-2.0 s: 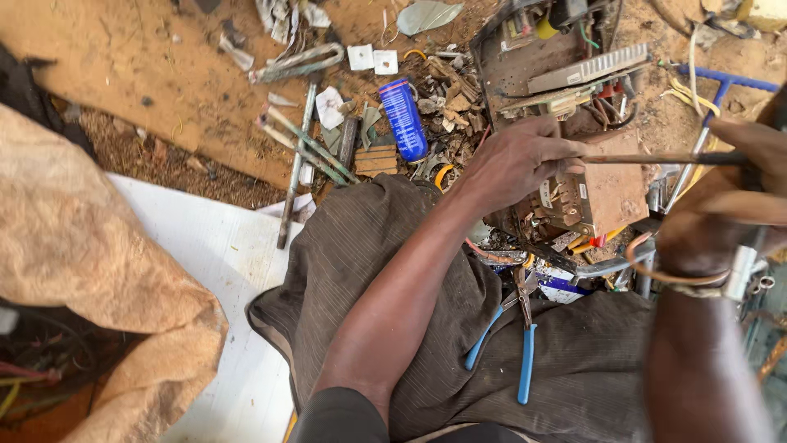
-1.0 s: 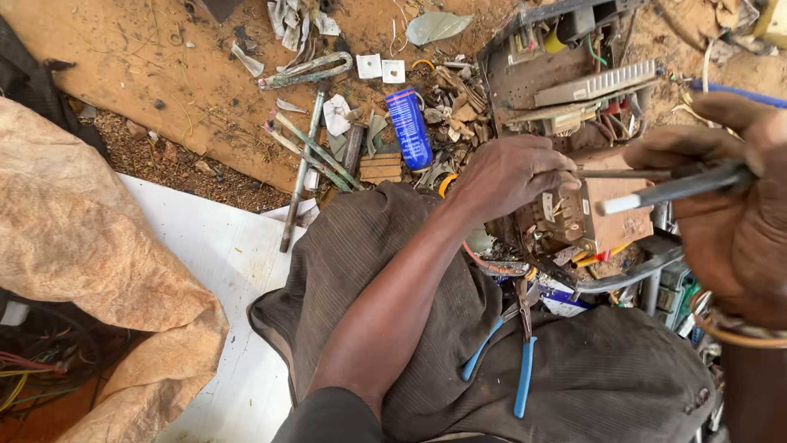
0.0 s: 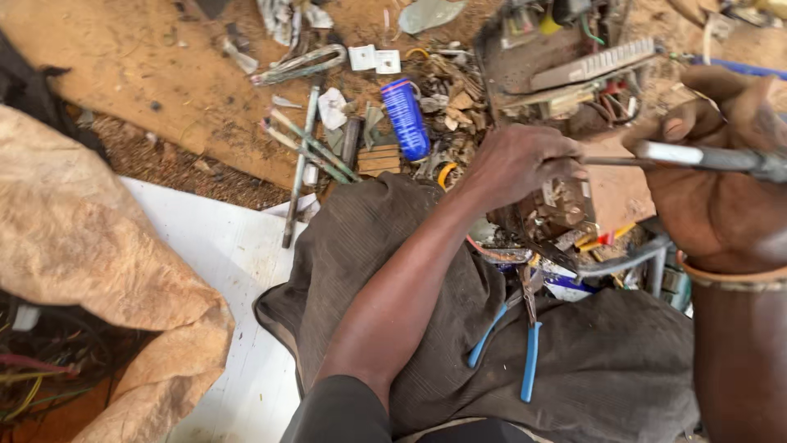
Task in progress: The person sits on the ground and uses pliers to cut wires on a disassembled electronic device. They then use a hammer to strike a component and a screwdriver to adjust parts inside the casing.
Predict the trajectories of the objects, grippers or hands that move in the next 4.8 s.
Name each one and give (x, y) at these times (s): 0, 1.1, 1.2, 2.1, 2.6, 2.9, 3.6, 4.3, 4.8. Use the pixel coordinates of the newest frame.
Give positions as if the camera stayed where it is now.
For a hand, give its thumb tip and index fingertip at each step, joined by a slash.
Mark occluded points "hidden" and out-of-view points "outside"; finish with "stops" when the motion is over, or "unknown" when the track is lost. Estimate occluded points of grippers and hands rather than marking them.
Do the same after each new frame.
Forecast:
black T-handle wrench: (713, 160) (727, 157) (727, 156) (734, 173) (734, 171) (718, 111) (762, 237) (752, 298) (776, 320)
open electronic device casing: (575, 113) (574, 113) (575, 112) (573, 113) (576, 112) (578, 114) (570, 116) (556, 122) (556, 122)
left hand: (572, 172)/(577, 167) (504, 170)/(522, 152) (507, 171)/(524, 157) (504, 166)/(526, 154) (501, 162)/(526, 152) (497, 164)/(529, 150) (500, 165)/(523, 146) (527, 153)/(520, 148) (279, 382)/(259, 393)
right hand: (767, 100)/(704, 103) (632, 143)/(659, 132) (633, 148)/(660, 128) (648, 155)/(707, 131) (661, 133)/(703, 96) (664, 121)/(701, 81) (757, 242)/(777, 230) (758, 304)/(765, 297) unknown

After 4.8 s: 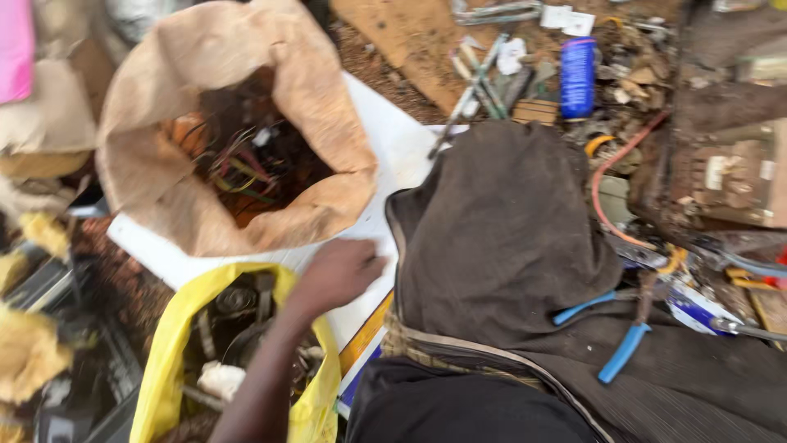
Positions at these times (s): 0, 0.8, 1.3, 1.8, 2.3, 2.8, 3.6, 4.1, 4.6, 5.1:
open electronic device casing: (732, 117) (761, 107) (725, 95) (735, 89) (717, 90) (698, 87) (722, 95) (714, 89) (727, 93) (688, 88)
rusty transformer block: (740, 178) outside (754, 169) (753, 139) (740, 133) (715, 128) (729, 134) (716, 128) (738, 131) (693, 148)
left hand: (382, 264)/(364, 267) (778, 251)/outside (713, 223)/outside outside outside (785, 203)/outside outside (770, 221)/outside outside (784, 212)/(777, 197)

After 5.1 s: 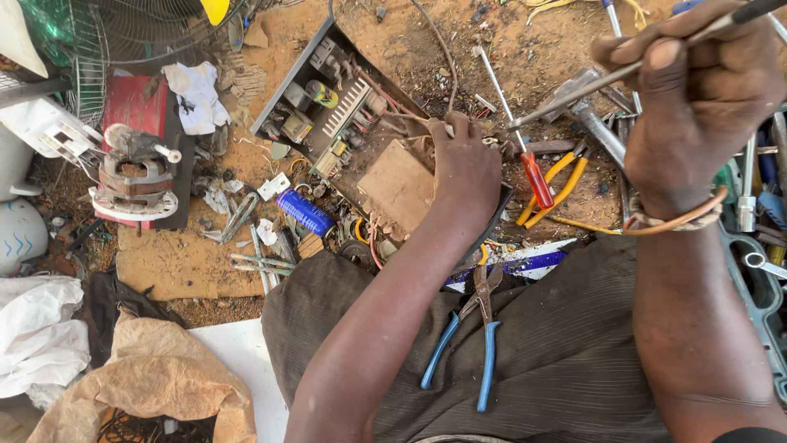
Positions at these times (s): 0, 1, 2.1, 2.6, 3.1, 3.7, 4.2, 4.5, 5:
black T-handle wrench: (719, 25) (707, 24) (700, 16) (699, 14) (700, 12) (700, 11) (693, 8) (695, 4) outside
right hand: (663, 56)/(661, 41) (643, 65)/(643, 46) (630, 66)/(627, 51) (627, 62)/(627, 54) (626, 58)/(627, 50) (625, 56)/(623, 51) (618, 52)/(619, 53) (619, 46)/(618, 49) (618, 39)/(615, 44)

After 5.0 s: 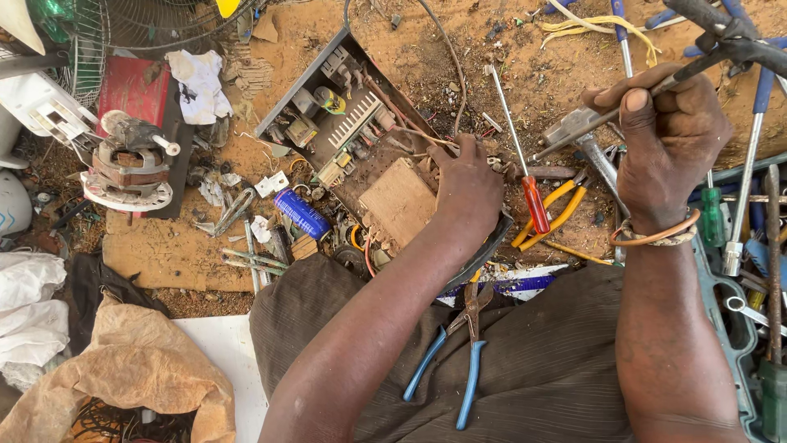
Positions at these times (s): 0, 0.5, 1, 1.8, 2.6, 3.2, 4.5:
black T-handle wrench: (707, 60) (712, 56) (726, 54) (716, 59) (693, 63) (683, 82) (678, 116)
open electronic device casing: (384, 158) (383, 157) (380, 155) (380, 155) (384, 157) (386, 156) (408, 196)
rusty transformer block: (402, 201) (401, 201) (399, 200) (397, 192) (403, 194) (427, 214) (433, 254)
left hand: (484, 203)/(480, 188) (486, 196)/(482, 184) (482, 195)/(479, 182) (470, 200)/(468, 180) (487, 189)/(485, 162) (403, 154)/(403, 139) (474, 283)/(440, 210)
right hand: (632, 88)/(628, 91) (639, 81)/(633, 87) (650, 81)/(644, 82) (654, 85)/(651, 85) (641, 97)/(639, 89) (677, 80)/(664, 76) (620, 115)/(630, 102)

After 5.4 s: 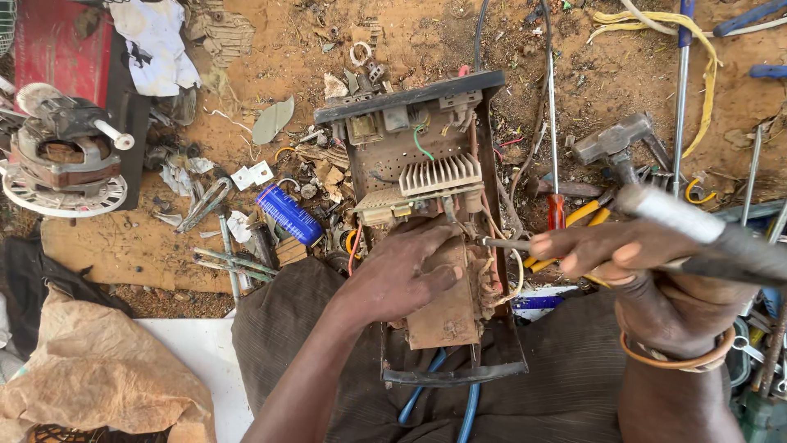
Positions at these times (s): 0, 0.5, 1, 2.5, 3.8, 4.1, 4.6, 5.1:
black T-handle wrench: (701, 261) (450, 425) (566, 379) (526, 360) (449, 237) (511, 282) (504, 285) (525, 214)
rusty transformer block: (443, 295) (438, 293) (442, 296) (441, 303) (429, 285) (429, 285) (458, 275) (449, 276)
left hand: (460, 269)/(454, 217) (441, 240)/(446, 215) (443, 238)/(445, 219) (434, 242)/(432, 226) (489, 389)/(479, 313) (521, 307)/(507, 211) (498, 219)/(515, 196) (509, 231)/(502, 202)
right hand: (625, 274)/(618, 254) (468, 366)/(459, 361) (494, 355)/(495, 341) (502, 366)/(474, 312) (456, 258)/(459, 225) (440, 206)/(504, 113) (554, 335)/(546, 314) (499, 231)/(502, 211)

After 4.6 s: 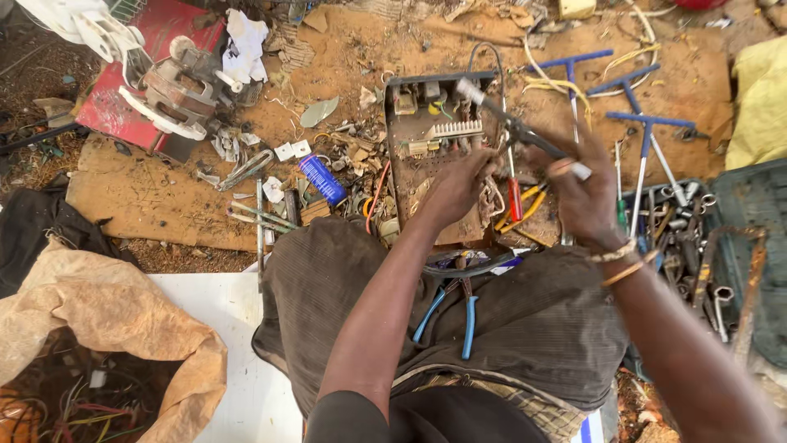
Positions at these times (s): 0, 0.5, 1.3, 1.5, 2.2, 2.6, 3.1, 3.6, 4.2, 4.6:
black T-handle wrench: (519, 130) (511, 143) (469, 171) (460, 169) (453, 158) (484, 164) (471, 144) (596, 119) (603, 105) (511, 126)
open electronic device casing: (445, 166) (443, 164) (410, 175) (413, 171) (435, 163) (410, 165) (416, 164) (432, 162) (426, 164) (438, 165)
rusty transformer block: (457, 215) (452, 214) (413, 236) (418, 233) (436, 229) (413, 234) (420, 232) (434, 228) (429, 231) (441, 228)
left hand: (485, 172)/(494, 160) (492, 180)/(487, 161) (433, 205)/(428, 189) (435, 192)/(429, 176) (462, 190)/(460, 166) (434, 197)/(427, 186) (447, 193)/(442, 179) (464, 178)/(454, 183) (463, 171)/(461, 160) (478, 177)/(470, 168)
right hand: (543, 161)/(542, 135) (495, 157)/(498, 141) (474, 172)/(467, 147) (467, 177)/(465, 152) (469, 184)/(469, 166) (481, 172)/(480, 155) (479, 169)/(477, 153) (590, 115)/(586, 117) (563, 136)/(564, 133) (492, 157)/(498, 145)

